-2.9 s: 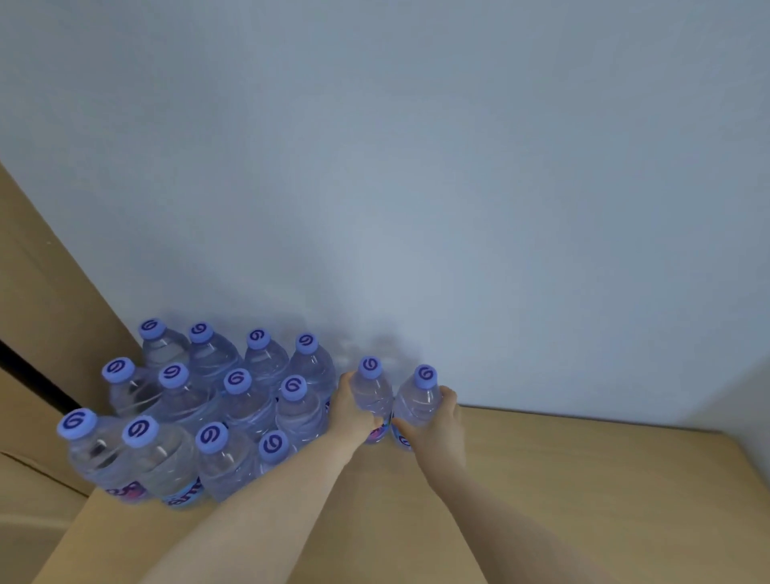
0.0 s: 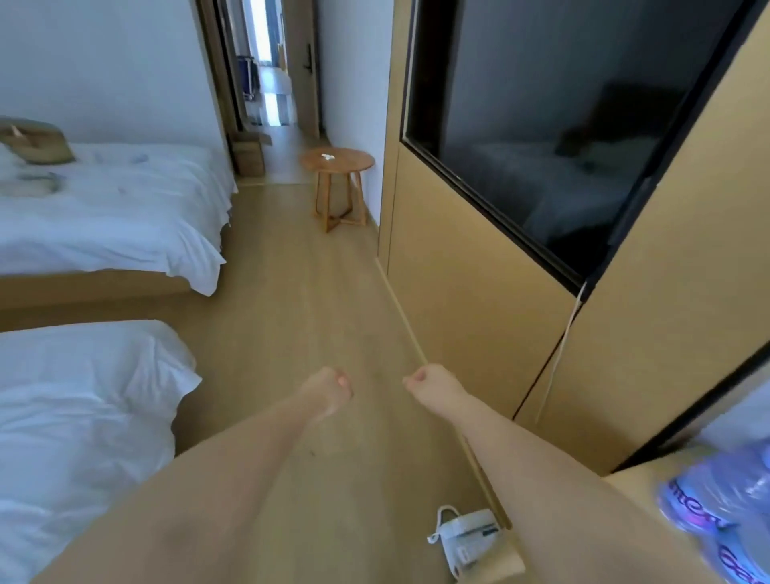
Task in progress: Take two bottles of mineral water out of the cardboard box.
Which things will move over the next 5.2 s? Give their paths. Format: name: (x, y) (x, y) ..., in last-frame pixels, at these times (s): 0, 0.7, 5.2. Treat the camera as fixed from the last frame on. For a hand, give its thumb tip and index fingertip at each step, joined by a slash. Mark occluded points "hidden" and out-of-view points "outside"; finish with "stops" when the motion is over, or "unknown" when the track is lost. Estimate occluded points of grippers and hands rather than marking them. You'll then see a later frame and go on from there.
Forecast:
left hand: (341, 384)/(344, 387) (262, 254)/(268, 258) (246, 92)/(246, 90)
right hand: (404, 379)/(411, 392) (305, 245)/(310, 254) (259, 93)/(261, 94)

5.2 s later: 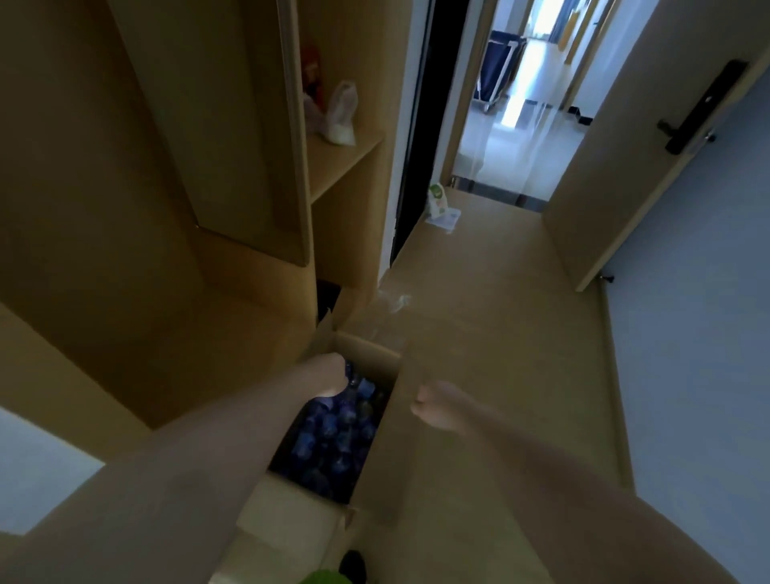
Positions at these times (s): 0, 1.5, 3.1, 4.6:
clear water bottle with blue cap: hidden (304, 439) (325, 447) (333, 456)
clear water bottle with blue cap: hidden (321, 396) (321, 396) (338, 424)
left hand: (342, 377)/(341, 382) (322, 456)/(324, 461) (323, 430)/(323, 446) (333, 443)/(326, 450)
right hand: (411, 403)/(418, 416) (308, 439)/(311, 446) (331, 437)/(325, 436) (351, 440)/(339, 415)

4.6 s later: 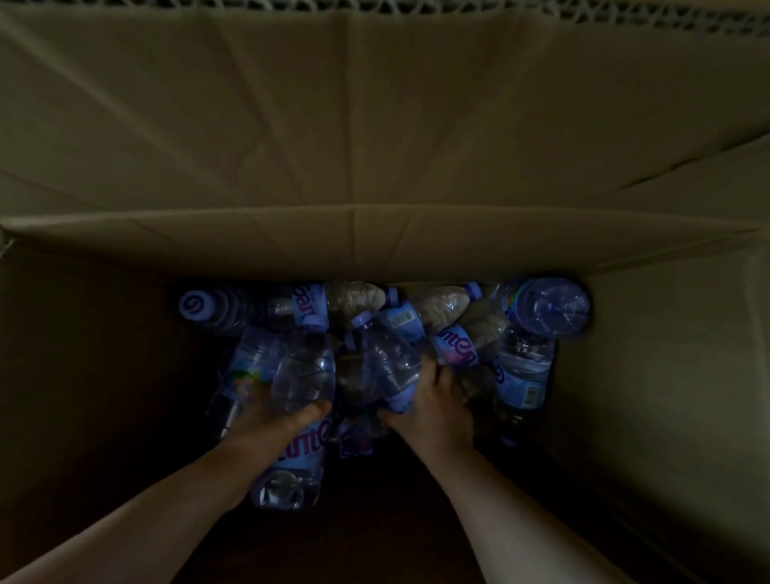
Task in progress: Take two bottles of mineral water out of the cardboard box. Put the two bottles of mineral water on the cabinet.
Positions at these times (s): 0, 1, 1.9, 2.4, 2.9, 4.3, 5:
clear water bottle with blue cap: (298, 415) outside hidden hidden hidden hidden hidden
clear water bottle with blue cap: (395, 371) outside hidden hidden hidden hidden hidden
left hand: (330, 396)/(311, 381) outside unknown
right hand: (376, 412)/(424, 349) outside/(283, 547) unknown

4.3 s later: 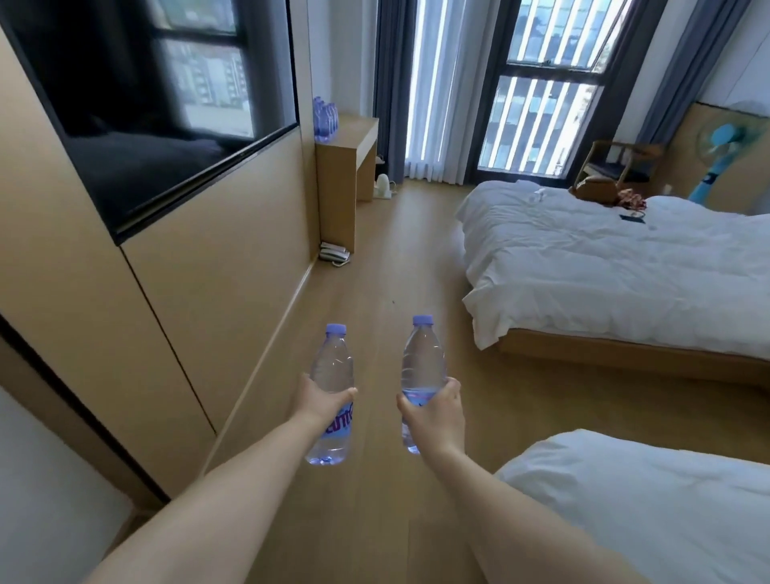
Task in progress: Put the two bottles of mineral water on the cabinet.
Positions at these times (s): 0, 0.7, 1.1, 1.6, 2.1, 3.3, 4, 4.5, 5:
clear water bottle with blue cap: (332, 396) (351, 215) (376, 177) (376, 150) (383, 132) (357, 112) (343, 108) (336, 108) (332, 106)
clear water bottle with blue cap: (422, 385) (402, 212) (410, 179) (404, 149) (407, 135) (370, 109) (349, 109) (337, 109) (334, 108)
left hand: (358, 389)/(326, 382) (366, 215)/(348, 212) (386, 178)/(370, 179) (384, 151)/(370, 151) (389, 133)/(378, 133) (363, 109)/(354, 117) (345, 112)/(340, 109) (334, 112)/(333, 110) (332, 114)/(328, 107)
right hand: (400, 393)/(435, 381) (390, 219)/(413, 216) (402, 185)/(417, 184) (398, 154)/(409, 154) (402, 139)/(412, 140) (365, 112)/(372, 115) (346, 114)/(345, 115) (337, 116)/(334, 115) (333, 115)/(332, 114)

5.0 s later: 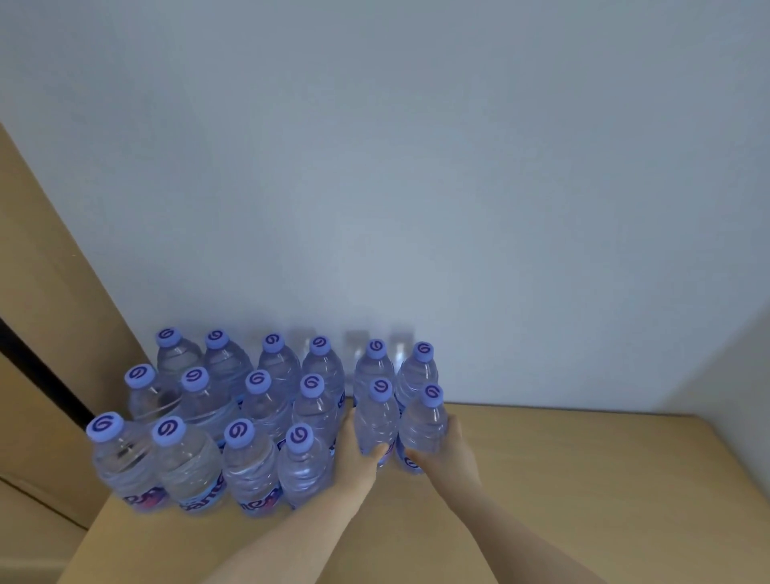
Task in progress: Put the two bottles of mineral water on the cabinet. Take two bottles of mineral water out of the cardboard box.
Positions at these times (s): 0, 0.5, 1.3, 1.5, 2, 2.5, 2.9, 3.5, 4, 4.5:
left hand: (388, 437)/(380, 406) (383, 433)/(378, 416) (368, 434)/(360, 413) (367, 441)/(361, 440) (367, 519)/(383, 518) outside outside unknown
right hand: (408, 445)/(429, 432) (402, 444)/(426, 430) (403, 448)/(425, 430) (406, 450)/(426, 425) (420, 517)/(413, 522) outside outside unknown

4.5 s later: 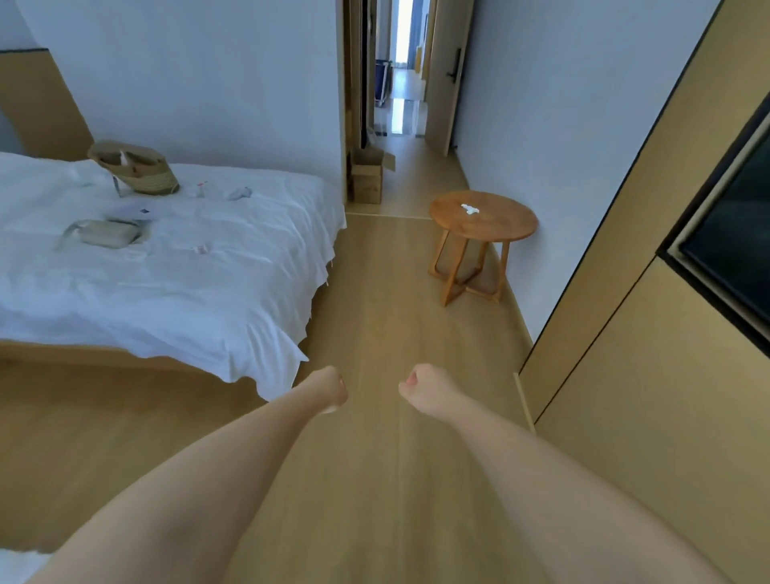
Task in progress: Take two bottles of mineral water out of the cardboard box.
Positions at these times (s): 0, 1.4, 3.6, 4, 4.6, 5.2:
left hand: (335, 386)/(336, 395) (356, 168)/(355, 173) (387, 109)/(387, 112) (374, 107)/(375, 108) (370, 126)/(371, 130) (370, 166)/(370, 168)
right hand: (400, 383)/(409, 388) (386, 165)/(392, 172) (400, 109)/(402, 113) (388, 108)/(390, 109) (375, 125)/(376, 125) (369, 171)/(369, 173)

